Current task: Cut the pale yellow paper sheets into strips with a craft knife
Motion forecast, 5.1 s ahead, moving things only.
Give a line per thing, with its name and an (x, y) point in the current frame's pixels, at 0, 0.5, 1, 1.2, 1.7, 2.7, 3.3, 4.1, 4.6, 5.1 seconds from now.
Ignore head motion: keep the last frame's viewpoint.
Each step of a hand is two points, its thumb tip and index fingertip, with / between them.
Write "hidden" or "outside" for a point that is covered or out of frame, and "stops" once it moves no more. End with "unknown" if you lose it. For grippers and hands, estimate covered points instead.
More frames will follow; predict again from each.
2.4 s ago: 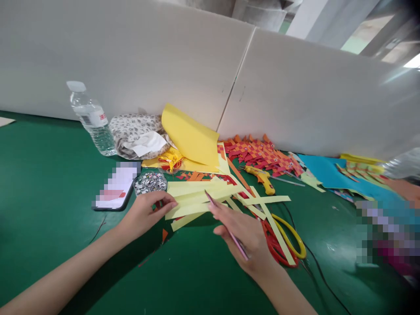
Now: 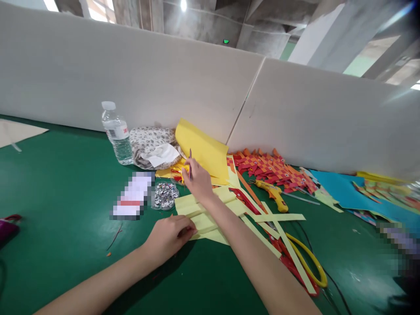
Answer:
purple craft knife: (190, 164) (235, 141) (253, 311) (287, 269) (225, 190) (252, 228) (247, 245) (190, 207) (158, 170) (212, 188)
pleated pale yellow paper sheet: (207, 209) (207, 212) (210, 212) (209, 212) (204, 213) (207, 212) (208, 212) (209, 208) (208, 215) (202, 217)
white tissue: (164, 155) (209, 138) (314, 308) outside hidden hidden outside stops
right hand: (188, 171)/(188, 168) (228, 142)/(235, 138) outside (261, 283)/(272, 276) (226, 190)/(226, 193) (275, 222)/(272, 241) (264, 238)/(265, 259) (205, 199)/(206, 215) (182, 156)/(180, 182) (225, 180)/(222, 195)

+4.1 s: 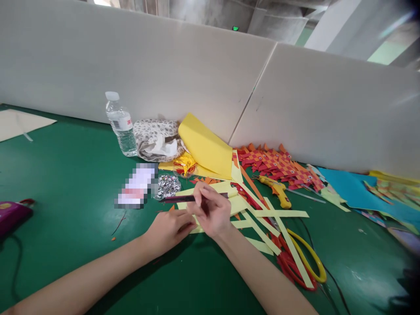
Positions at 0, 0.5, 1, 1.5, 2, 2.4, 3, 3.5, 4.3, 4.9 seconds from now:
purple craft knife: (192, 198) (158, 156) (214, 180) (236, 238) (278, 205) (235, 215) (248, 220) (258, 213) (276, 212) (282, 222)
pleated pale yellow paper sheet: (211, 201) (210, 207) (204, 209) (210, 205) (213, 191) (187, 154) (177, 147) (209, 185) (218, 201) (221, 217)
pair of pale yellow paper strips: (241, 230) (241, 230) (241, 230) (241, 230) (241, 230) (219, 229) (230, 213) hidden hidden hidden
left hand: (196, 227)/(195, 230) (195, 226)/(197, 230) (197, 228)/(197, 232) (197, 229)/(197, 233) (188, 206)/(187, 208) (179, 194)/(174, 196) (173, 193)/(169, 194) (199, 219)/(197, 222) (196, 211)/(192, 202) (197, 222)/(194, 211)
right hand: (207, 191)/(207, 206) (182, 143)/(180, 170) (228, 173)/(224, 187) (239, 236)/(229, 245) (267, 205)/(275, 199) (224, 240)/(230, 216) (241, 220)/(244, 217) (244, 217)/(253, 208) (265, 209)/(278, 205) (258, 216)/(281, 221)

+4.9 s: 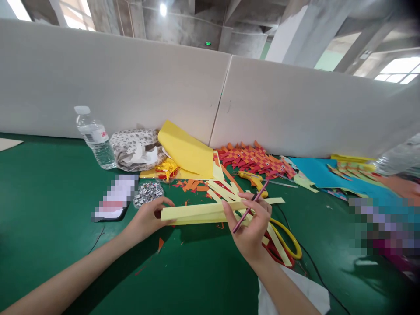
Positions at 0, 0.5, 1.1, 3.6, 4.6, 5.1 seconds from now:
purple craft knife: (250, 207) (211, 224) (219, 209) hidden hidden hidden
pleated pale yellow paper sheet: (200, 214) (201, 201) (203, 203) (208, 225) (204, 226) (204, 225)
left hand: (179, 223)/(176, 213) (182, 215)/(181, 205) (179, 212)/(179, 208) (180, 220)/(181, 206) stops
right hand: (232, 206)/(247, 205) (204, 224)/(194, 225) (211, 204)/(212, 217) unknown

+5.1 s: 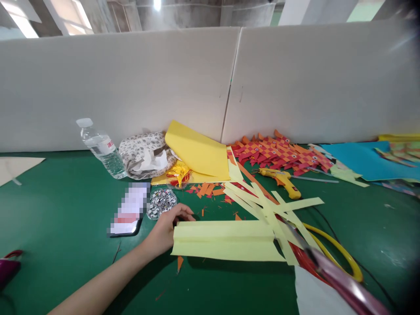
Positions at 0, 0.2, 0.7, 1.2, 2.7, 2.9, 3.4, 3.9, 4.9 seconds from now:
purple craft knife: hidden hidden (259, 247) (226, 267) (236, 229) (229, 219) (234, 219) (241, 224) (227, 221)
pleated pale yellow paper sheet: (225, 241) (225, 240) (213, 240) (208, 194) (217, 214) (216, 211) (216, 209) (212, 211) (211, 213)
left hand: (196, 234)/(197, 220) (196, 233)/(197, 220) (196, 235)/(197, 220) (193, 217)/(192, 229) (192, 231)/(197, 218) (192, 230)/(196, 215) (185, 211)/(182, 194) (191, 229)/(202, 221) (198, 234)/(202, 226)

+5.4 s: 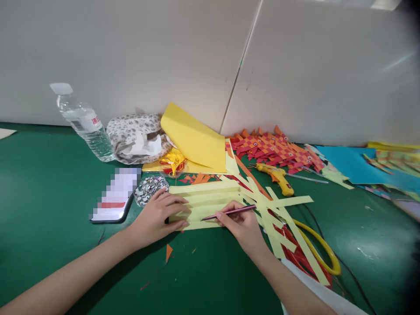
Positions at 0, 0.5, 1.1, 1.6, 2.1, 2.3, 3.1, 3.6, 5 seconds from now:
purple craft knife: (229, 213) (237, 211) (224, 214) (235, 213) (225, 215) (223, 216) (236, 213) (222, 217) (245, 212)
right hand: (220, 215)/(228, 222) (227, 212)/(235, 219) (215, 218)/(219, 222) (227, 215)/(233, 223) (215, 218)/(219, 224) (214, 220)/(217, 225) (227, 214)/(234, 221) (214, 220)/(217, 226) (236, 214)/(242, 219)

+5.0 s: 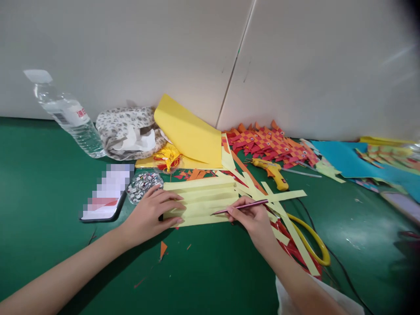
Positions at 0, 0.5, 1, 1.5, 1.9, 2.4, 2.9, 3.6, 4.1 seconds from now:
purple craft knife: (240, 207) (229, 210) (222, 208) (227, 208) (230, 207) (227, 211) (228, 211) (238, 215) (233, 217)
pleated pale yellow paper sheet: (201, 201) (201, 202) (202, 198) (206, 197) (211, 196) (214, 198) (214, 198) (219, 183) (217, 204)
left hand: (185, 221)/(188, 213) (185, 219)/(189, 213) (173, 214)/(183, 210) (174, 210)/(173, 202) (175, 207)/(174, 208) (179, 210)/(187, 208) (180, 215)/(192, 206) (174, 211)/(183, 207) (183, 219)/(195, 208)
right hand: (232, 210)/(238, 214) (222, 212)/(227, 217) (214, 211)/(222, 216) (219, 210)/(227, 215) (222, 209)/(229, 214) (216, 215)/(224, 219) (216, 215)/(224, 220) (226, 216)/(229, 219) (221, 219)/(224, 223)

